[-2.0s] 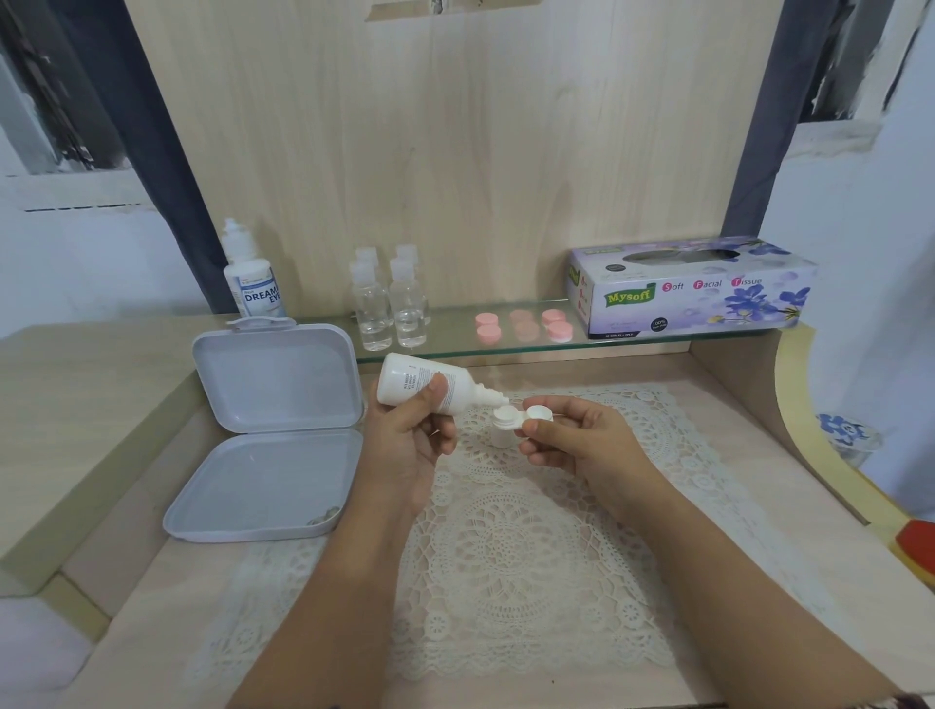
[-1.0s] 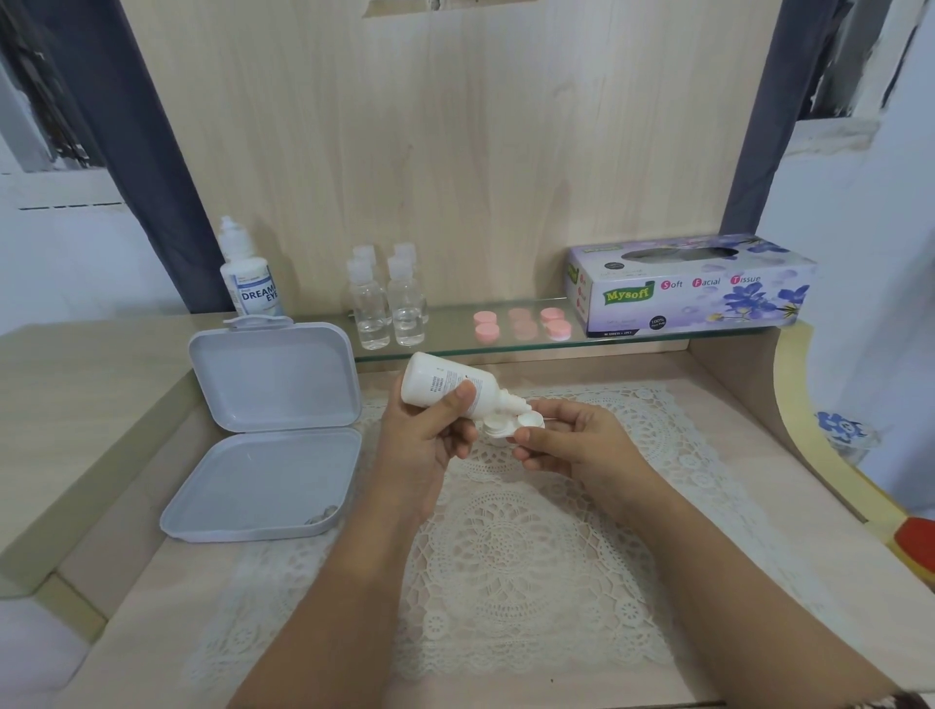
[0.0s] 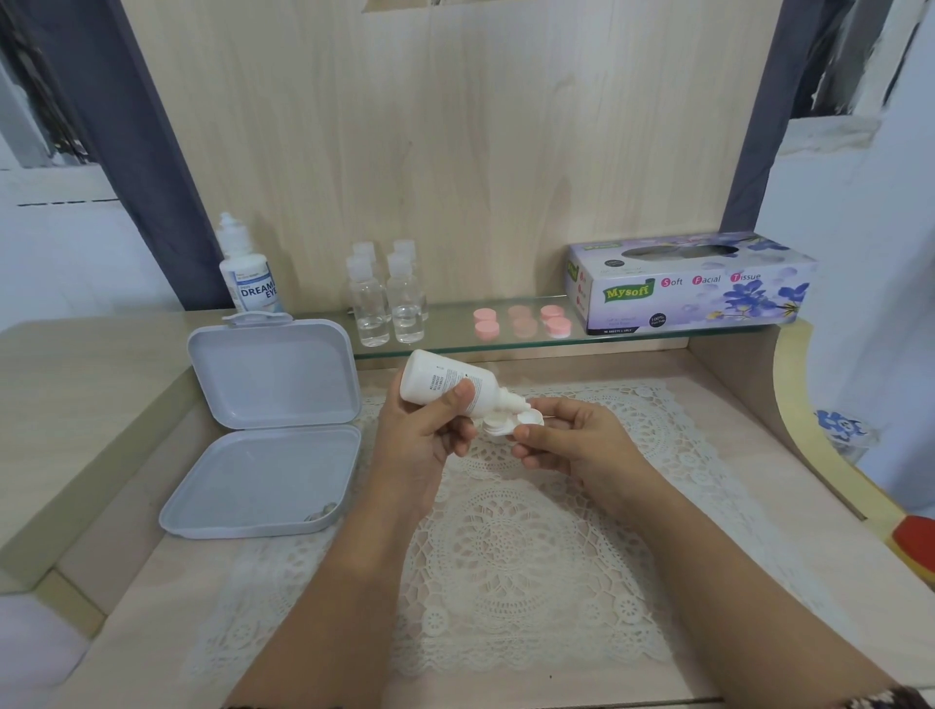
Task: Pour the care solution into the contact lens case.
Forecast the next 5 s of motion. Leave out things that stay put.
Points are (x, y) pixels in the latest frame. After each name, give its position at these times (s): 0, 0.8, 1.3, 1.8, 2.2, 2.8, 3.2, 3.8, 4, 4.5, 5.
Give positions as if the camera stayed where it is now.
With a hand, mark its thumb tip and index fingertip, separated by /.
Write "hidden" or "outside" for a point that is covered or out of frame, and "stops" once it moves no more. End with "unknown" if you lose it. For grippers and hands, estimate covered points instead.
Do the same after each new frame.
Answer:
white solution bottle: (454, 386) (454, 384) (454, 383) (452, 382) (454, 384) (454, 383) (451, 383) (451, 383) (442, 380) (415, 379) (414, 384)
white contact lens case: (514, 422) (513, 422) (514, 422) (514, 420) (514, 421) (513, 421) (514, 421) (514, 422) (515, 421) (513, 439) (522, 460)
left hand: (479, 380)/(457, 375) (481, 384)/(455, 373) (473, 385)/(457, 371) (469, 383)/(454, 369) (476, 382)/(459, 374) (472, 384)/(457, 374) (471, 383)/(454, 370) (472, 379)/(456, 368) (446, 367)/(438, 362) (412, 363)/(426, 369) (404, 368)/(424, 375)
right hand: (514, 437)/(512, 412) (515, 436)/(512, 412) (515, 437)/(512, 412) (515, 438)/(512, 413) (515, 438)/(511, 413) (514, 437)/(511, 412) (515, 438)/(512, 411) (515, 435)/(512, 412) (516, 435)/(513, 412) (513, 444)/(518, 431) (514, 475)/(523, 450)

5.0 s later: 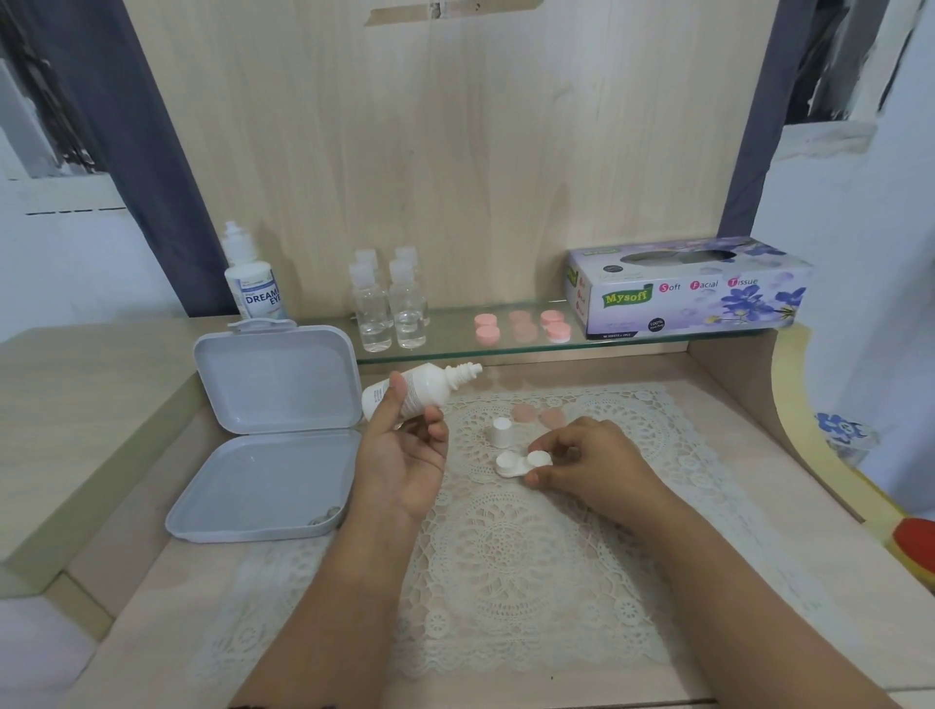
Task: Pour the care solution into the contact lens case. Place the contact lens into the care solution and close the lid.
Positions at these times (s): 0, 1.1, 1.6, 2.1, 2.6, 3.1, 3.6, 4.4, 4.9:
white solution bottle: (416, 389) (422, 395) (439, 402) (445, 401) (449, 399) (493, 428) (433, 399) (434, 410) (434, 410)
white bottle cap: (503, 433) (513, 394) (514, 392) (510, 400) (515, 397) (525, 392) (430, 362) stops
left hand: (407, 373)/(425, 380) (419, 375)/(435, 387) (441, 383)/(450, 388) (450, 384)/(460, 388) (454, 382)/(458, 387) (521, 451)/(498, 398) (467, 411)/(431, 385) (500, 415)/(533, 385) (526, 407)/(527, 397)
right hand: (516, 478)/(524, 453) (519, 397)/(509, 382) (527, 406)/(516, 373) (521, 390)/(513, 402) (520, 396)/(515, 401) (540, 382)/(531, 387) (531, 477)/(539, 443) (548, 472)/(550, 459) (548, 472)/(550, 460)

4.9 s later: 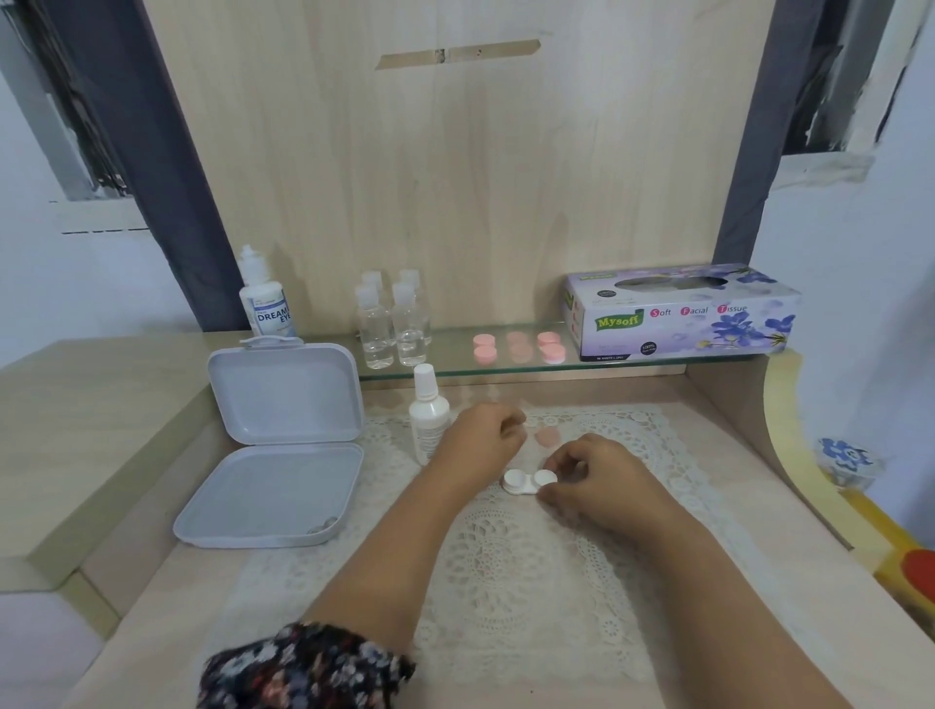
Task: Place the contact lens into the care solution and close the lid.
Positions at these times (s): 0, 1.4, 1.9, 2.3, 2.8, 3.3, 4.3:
left hand: (520, 426)/(523, 416) (523, 479)/(527, 443) (529, 482)/(525, 440) (530, 481)/(524, 437) (512, 482)/(525, 439) (531, 486)/(520, 429) (522, 483)/(519, 438)

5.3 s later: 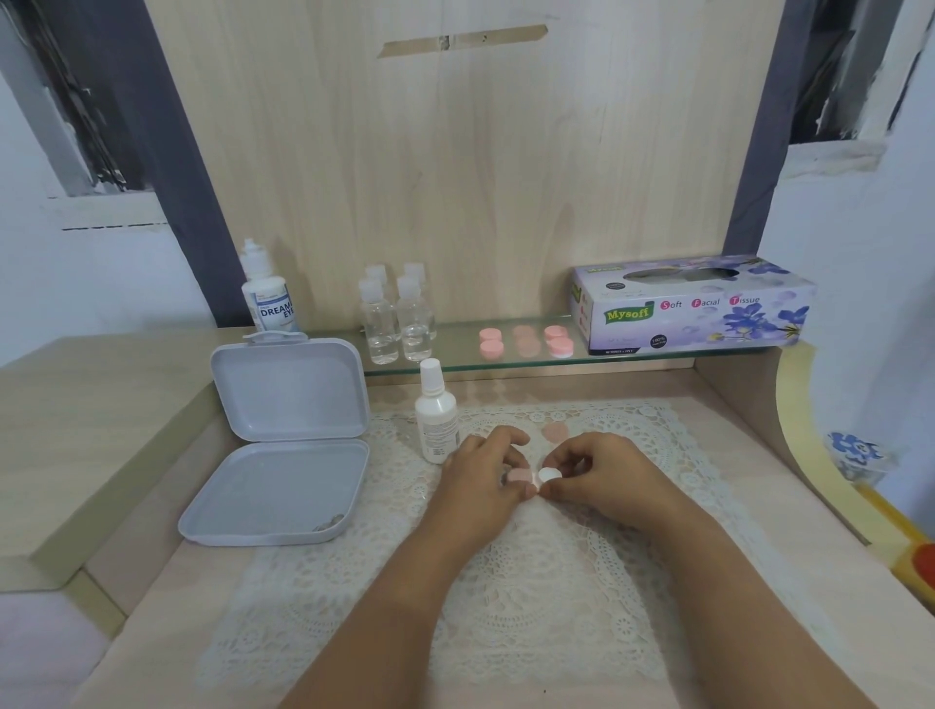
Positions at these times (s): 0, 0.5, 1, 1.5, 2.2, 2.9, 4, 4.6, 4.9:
peach lens case lid: (555, 431) (555, 431) (555, 432) (550, 452) (539, 465) stops
left hand: (531, 480)/(530, 437) (531, 484)/(533, 445) (525, 480)/(540, 466) (519, 475)/(529, 458) stops
right hand: (540, 490)/(541, 476) (539, 489)/(541, 475) (566, 441)/(545, 422) (545, 460)/(541, 441) (523, 477)/(534, 457) (524, 480)/(537, 461) (544, 475)/(527, 435) (534, 485)/(533, 415) (535, 477)/(531, 404)

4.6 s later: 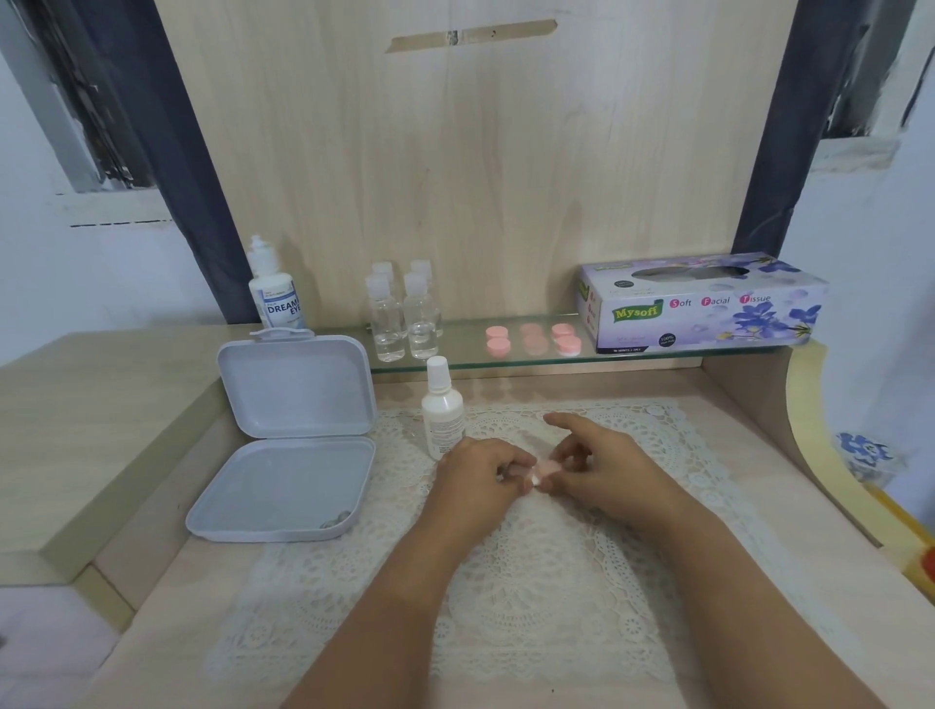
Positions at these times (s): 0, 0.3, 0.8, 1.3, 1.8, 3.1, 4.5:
left hand: (533, 477)/(538, 458) (532, 478)/(540, 459) (536, 476)/(542, 463) (534, 477)/(541, 460) (534, 476)/(540, 460) (534, 479)/(541, 460) (500, 456)/(520, 436)

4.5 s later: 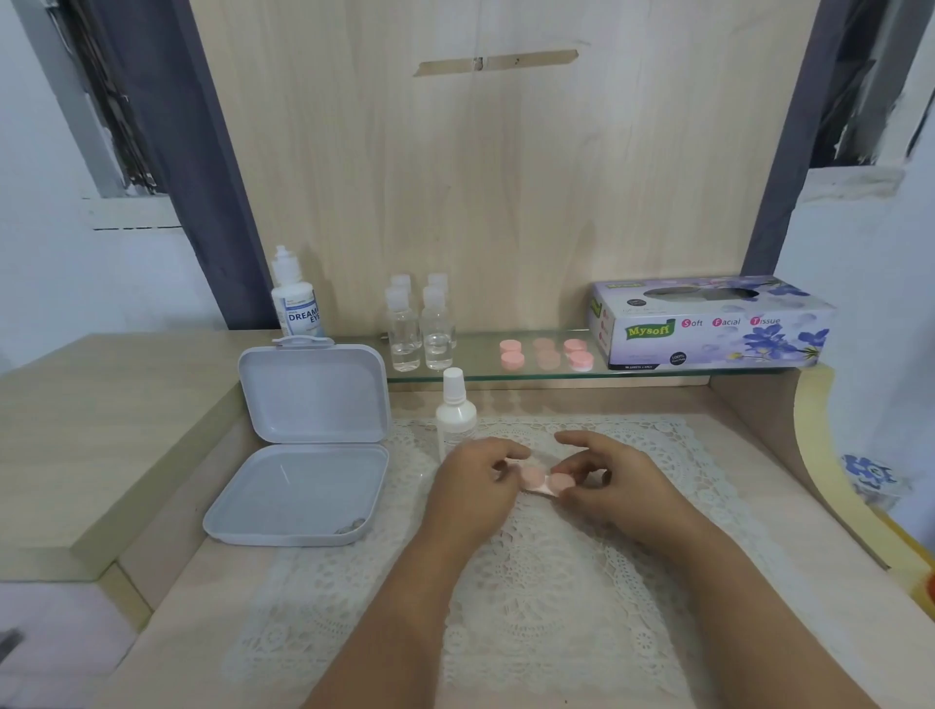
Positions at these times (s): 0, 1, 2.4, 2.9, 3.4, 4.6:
white contact lens case: (545, 485) (478, 348) (478, 359) stops
peach lens case lid: (532, 477) (474, 341) stops
peach lens case lid: (560, 481) hidden (479, 359) stops
pink contact lens case: (511, 354) hidden (527, 352) (551, 458) (555, 476) (554, 481)
left hand: (512, 468)/(532, 449) (423, 436)/(445, 429) (421, 433)/(442, 428) (526, 466)/(537, 439) (542, 474)/(545, 456) (539, 478)/(550, 444)
right hand: (562, 490)/(552, 437) (467, 348)/(482, 307) (535, 354)/(542, 352) (562, 460)/(554, 448) (555, 475)/(555, 453) (554, 477)/(552, 458)

